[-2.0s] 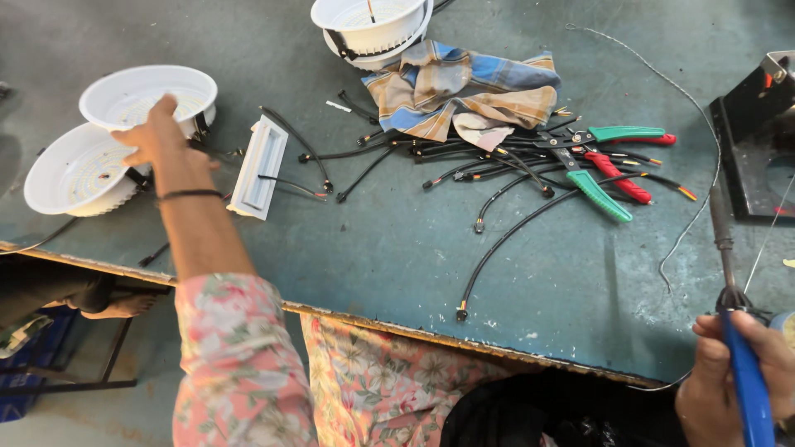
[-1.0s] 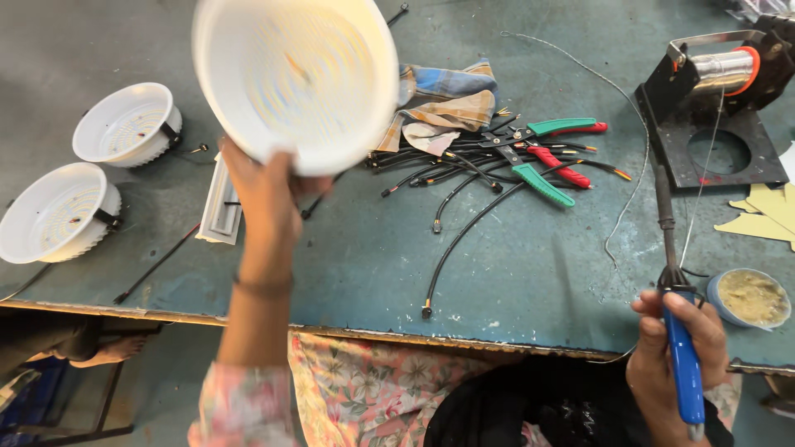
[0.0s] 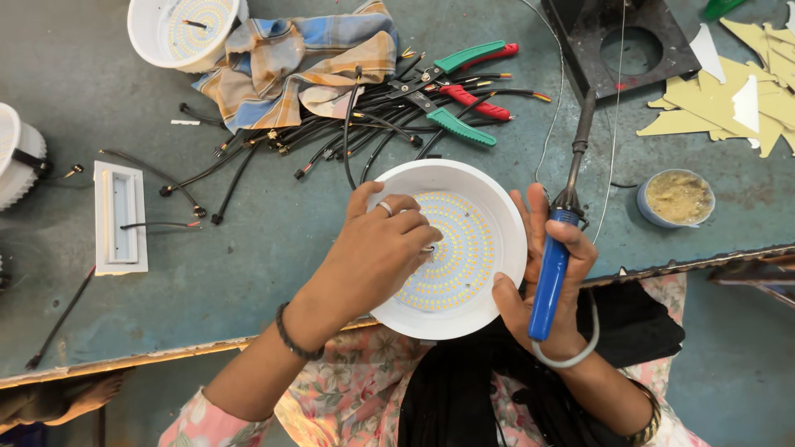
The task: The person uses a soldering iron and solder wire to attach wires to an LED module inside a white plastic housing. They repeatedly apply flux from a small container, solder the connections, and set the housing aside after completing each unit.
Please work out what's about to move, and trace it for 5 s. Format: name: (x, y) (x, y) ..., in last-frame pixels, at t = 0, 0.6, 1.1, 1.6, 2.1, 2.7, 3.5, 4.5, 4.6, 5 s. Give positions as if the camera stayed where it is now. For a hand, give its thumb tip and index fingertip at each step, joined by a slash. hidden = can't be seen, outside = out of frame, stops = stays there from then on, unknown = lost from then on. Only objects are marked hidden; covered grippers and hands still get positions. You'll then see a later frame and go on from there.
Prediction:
round white LED housing: (435, 250) (457, 269) stops
blue-handled soldering iron: (565, 217) (601, 180) (599, 170) (598, 169) (608, 170) stops
left hand: (427, 256)/(435, 238) (449, 270)/(438, 263) (452, 276)/(446, 276) (429, 242)/(424, 244) (451, 279)/(453, 260) (445, 280)/(452, 274) (447, 287)/(451, 280) (453, 287)/(464, 285) stops
right hand: (494, 276)/(548, 229) (523, 254)/(574, 199) (523, 241)/(575, 186) stops

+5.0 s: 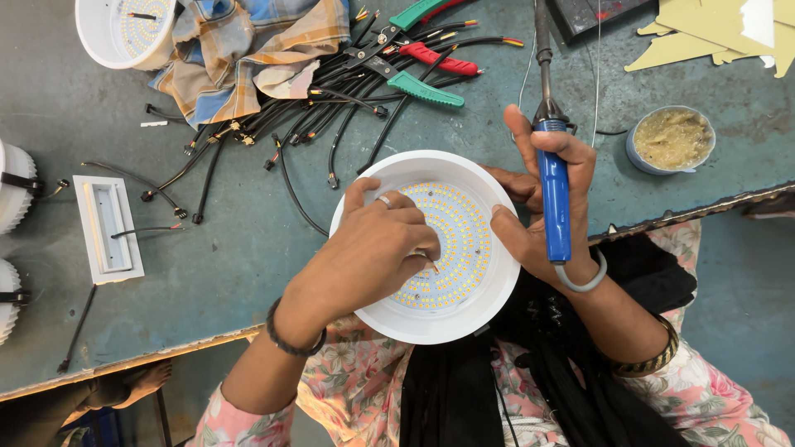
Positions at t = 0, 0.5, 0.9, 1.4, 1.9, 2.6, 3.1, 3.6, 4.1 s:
round white LED housing: (425, 247) (410, 254) (395, 259) (391, 267) (407, 262) (397, 260) stops
blue-handled soldering iron: (550, 128) (492, 194) (452, 200) outside outside outside stops
left hand: (422, 264)/(428, 262) (413, 266)/(422, 260) (387, 256)/(402, 242) (393, 278)/(396, 271) (394, 271)/(398, 269) (386, 258)/(385, 254) (388, 260)/(388, 255) (387, 255)/(386, 248) (402, 269)/(412, 236)
right hand: (494, 208)/(538, 144) (464, 262)/(481, 213) (446, 259)/(444, 214) outside outside (403, 275)/(403, 258) (398, 235)/(400, 226) (405, 275)/(402, 259) (436, 261)/(429, 254)

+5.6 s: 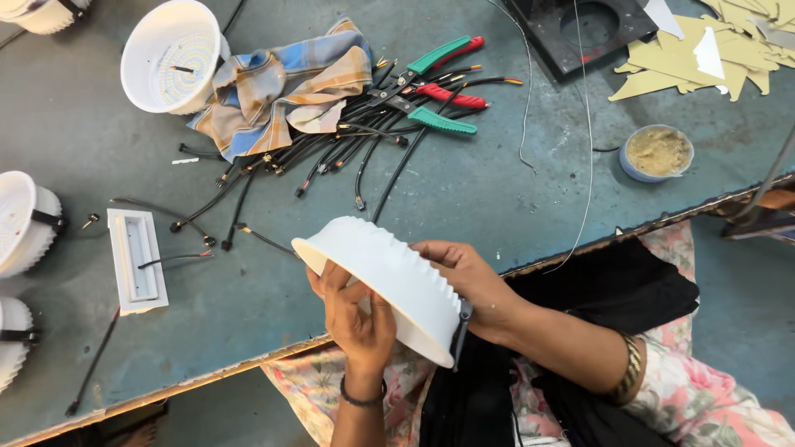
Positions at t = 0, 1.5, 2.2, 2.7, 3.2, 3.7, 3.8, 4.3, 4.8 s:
round white LED housing: (383, 286) (444, 233) (436, 228) (434, 236) (430, 241) (427, 240) (422, 238) (387, 244) (405, 236)
left hand: (382, 281)/(375, 282) (433, 232)/(429, 230) (423, 230)/(414, 227) (429, 232)/(417, 232) (427, 237)/(415, 235) (424, 238)/(414, 233) (419, 236)/(410, 231) (389, 247)/(385, 245) (389, 242)/(405, 239)
right hand: (417, 264)/(397, 259) (479, 196)/(474, 182) (461, 190)/(441, 180) (469, 192)/(451, 185) (446, 215)/(431, 211) (453, 207)/(441, 204) (451, 202)/(441, 199) (440, 190)/(444, 179) (468, 217)/(453, 184)

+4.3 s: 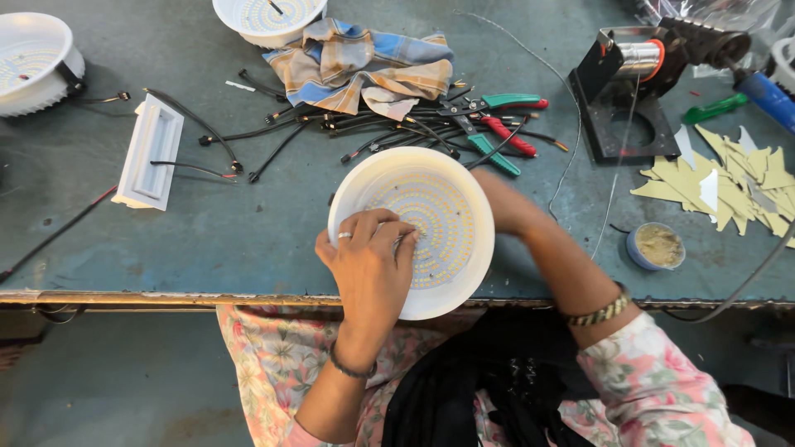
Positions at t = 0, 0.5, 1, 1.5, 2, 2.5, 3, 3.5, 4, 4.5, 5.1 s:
round white LED housing: (411, 232) (426, 233) (439, 236) (439, 236) (431, 231) (427, 232) (427, 235) (426, 234) (461, 256) (443, 269) (425, 263)
left hand: (412, 236)/(409, 232) (406, 235)/(419, 238) (423, 239)/(434, 239) (441, 241)/(439, 239) (430, 234)/(427, 231) (422, 228)/(420, 225) (422, 230)/(421, 228) (426, 234)/(423, 230) (458, 263)/(458, 256) (445, 275)/(449, 264) (429, 266)/(430, 257)
right hand: (456, 211)/(461, 204) (490, 236)/(490, 203) (500, 203)/(482, 170) (497, 207)/(481, 181) (459, 237)/(459, 228) (442, 228)/(444, 224) (449, 226)/(453, 224) (446, 232)/(447, 229) (520, 246)/(517, 186) (608, 256)/(578, 244) (623, 286)/(656, 288)

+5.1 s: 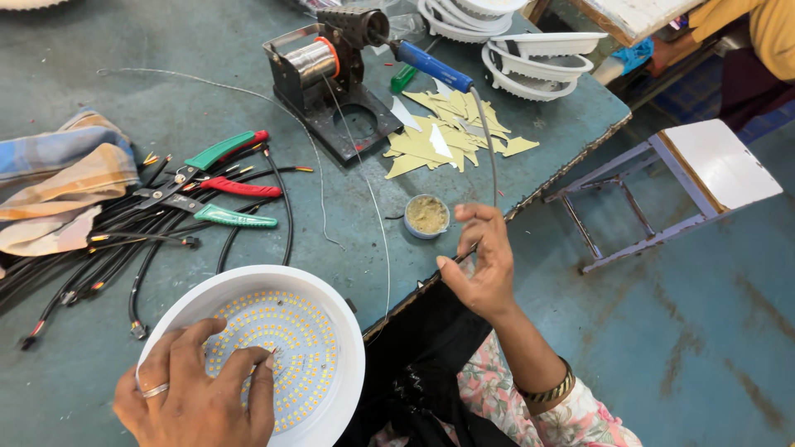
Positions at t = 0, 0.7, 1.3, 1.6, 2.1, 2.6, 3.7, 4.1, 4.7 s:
round white LED housing: (252, 366) (281, 352) (283, 341) (280, 341) (280, 343) (279, 346) (302, 334) (298, 333) (302, 327)
small blue tub of flux: (426, 216) (397, 276) (293, 340) (292, 339) (288, 345) (306, 324) (433, 229) (436, 228) (440, 225)
left hand: (260, 366)/(254, 357) (285, 356)/(282, 355) (268, 352)/(264, 348) (267, 352)/(262, 343) (269, 353)/(262, 345) (268, 349)/(266, 344) (293, 345)/(285, 348) (290, 342)/(283, 345) (293, 339)/(289, 336)
right hand: (439, 258)/(460, 246) (409, 307)/(436, 210) (336, 354)/(293, 267) (337, 356)/(298, 264) (332, 360)/(295, 271) (349, 339)/(324, 247) (431, 258)/(441, 216) (433, 258)/(442, 217) (435, 254)/(445, 211)

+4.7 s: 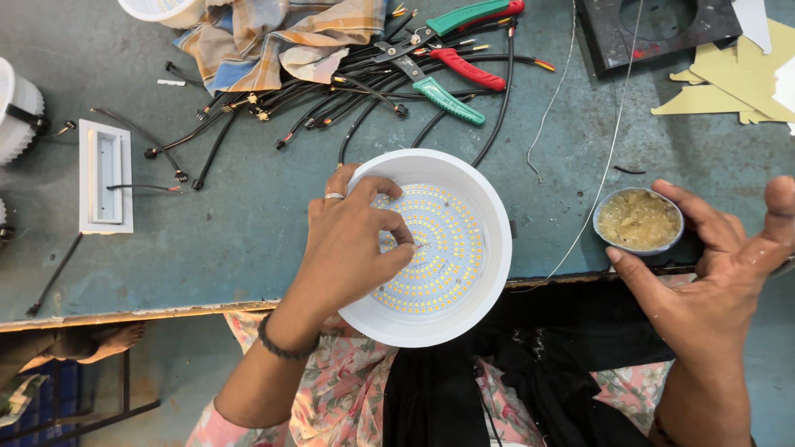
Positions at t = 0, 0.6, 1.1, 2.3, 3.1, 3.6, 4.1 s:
round white LED housing: (416, 247) (421, 247) (420, 246) (408, 273) (414, 266) stops
blue-handled soldering iron: hidden hidden hidden hidden (709, 247) (548, 305) (505, 298)
small blue tub of flux: (637, 221) (641, 220) (627, 214) (595, 216) stops
left hand: (404, 253)/(402, 248) (407, 249)/(405, 245) (404, 252)/(403, 248) (393, 271)/(388, 267) (399, 270)/(396, 264) (403, 270)/(399, 265) (398, 267)/(397, 258)
right hand: (608, 250)/(662, 204) (614, 250)/(666, 204) (610, 245)/(743, 170) outside (790, 294)/(779, 249) (565, 294)/(577, 283) (525, 287)/(529, 270)

